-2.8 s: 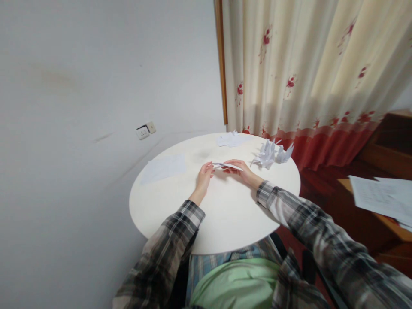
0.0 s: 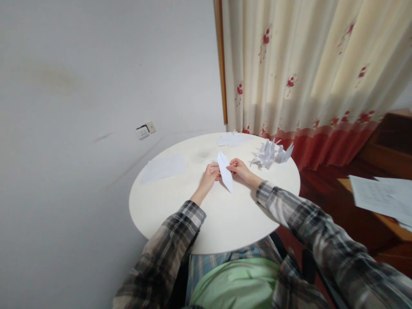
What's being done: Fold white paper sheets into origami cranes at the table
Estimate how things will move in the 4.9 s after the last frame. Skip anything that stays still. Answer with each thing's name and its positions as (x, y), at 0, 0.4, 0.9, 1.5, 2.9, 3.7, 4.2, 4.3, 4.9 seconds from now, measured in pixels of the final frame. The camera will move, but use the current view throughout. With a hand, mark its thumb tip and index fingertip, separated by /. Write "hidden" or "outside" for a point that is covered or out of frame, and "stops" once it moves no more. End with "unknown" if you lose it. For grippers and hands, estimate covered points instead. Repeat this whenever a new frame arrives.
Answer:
partly folded white paper crane: (225, 172) (225, 172) (222, 166) (221, 164) (222, 164) (222, 163) (222, 163) (222, 163) (221, 166)

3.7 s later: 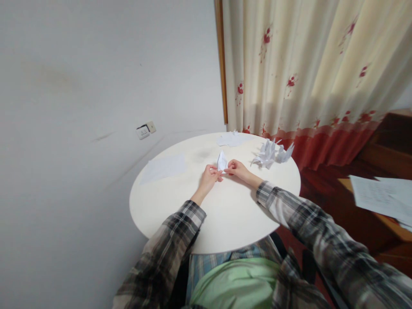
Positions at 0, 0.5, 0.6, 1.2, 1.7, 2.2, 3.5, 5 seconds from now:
partly folded white paper crane: (222, 163) (222, 163) (223, 163) (221, 166) (223, 168) (223, 168) (223, 171) (222, 175)
right hand: (224, 171)/(229, 167) (224, 174)/(230, 168) (224, 174)/(230, 168) (223, 175)/(227, 167) (224, 172)/(229, 171) (224, 172)/(229, 171) (223, 173)/(227, 171) (223, 176)/(228, 175)

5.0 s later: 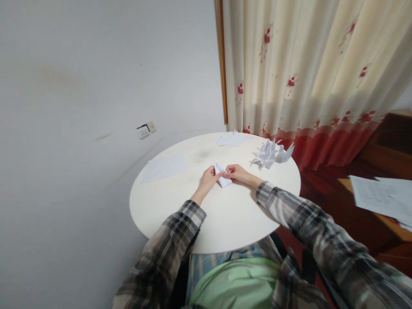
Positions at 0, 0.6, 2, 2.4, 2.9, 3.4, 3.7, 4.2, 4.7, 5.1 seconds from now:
partly folded white paper crane: (222, 175) (219, 173) (222, 177) (221, 176) (219, 176) (219, 173) (221, 165) (226, 171) stops
left hand: (225, 173)/(220, 171) (220, 169)/(215, 169) (223, 173)/(227, 169) (221, 170)/(223, 166) (215, 166)/(217, 164) (212, 163)/(215, 165) (223, 170)/(223, 173) (227, 176)/(226, 177) (225, 176)/(223, 181) (221, 173)/(222, 175)
right hand: (223, 176)/(228, 176) (222, 177)/(225, 175) (222, 178)/(225, 178) (222, 176)/(228, 177) (221, 178)/(228, 178) (222, 176)/(226, 176) (223, 171)/(226, 172) (225, 166)/(228, 172) (224, 169)/(221, 172) (224, 168)/(220, 171)

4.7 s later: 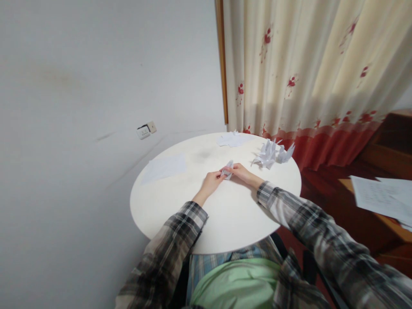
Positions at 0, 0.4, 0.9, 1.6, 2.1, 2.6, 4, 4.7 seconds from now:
left hand: (226, 176)/(224, 181) (222, 174)/(223, 176) (222, 174)/(226, 172) (219, 172)/(224, 169) (217, 172)/(223, 169) (219, 172)/(221, 169) (222, 172)/(221, 168) (222, 173)/(219, 174)

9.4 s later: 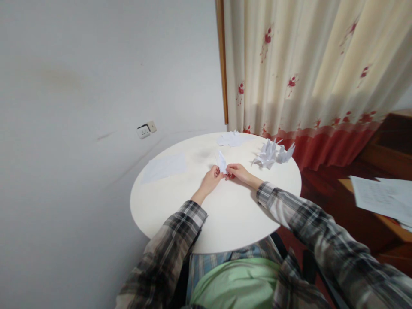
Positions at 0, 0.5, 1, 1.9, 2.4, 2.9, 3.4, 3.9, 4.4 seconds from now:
left hand: (222, 173)/(221, 174) (222, 175)/(223, 171) (223, 174)/(223, 172) (222, 171)/(220, 172) (223, 171)/(221, 171) (224, 173)/(223, 173) (222, 170)/(221, 168) (220, 169)/(220, 164) (221, 170)/(220, 165)
right hand: (225, 170)/(226, 174) (225, 172)/(225, 175) (225, 171)/(226, 174) (225, 170)/(225, 170) (225, 170)/(225, 170) (225, 171)/(224, 169) (226, 169)/(225, 168) (226, 169)/(225, 168) (227, 168)/(225, 164)

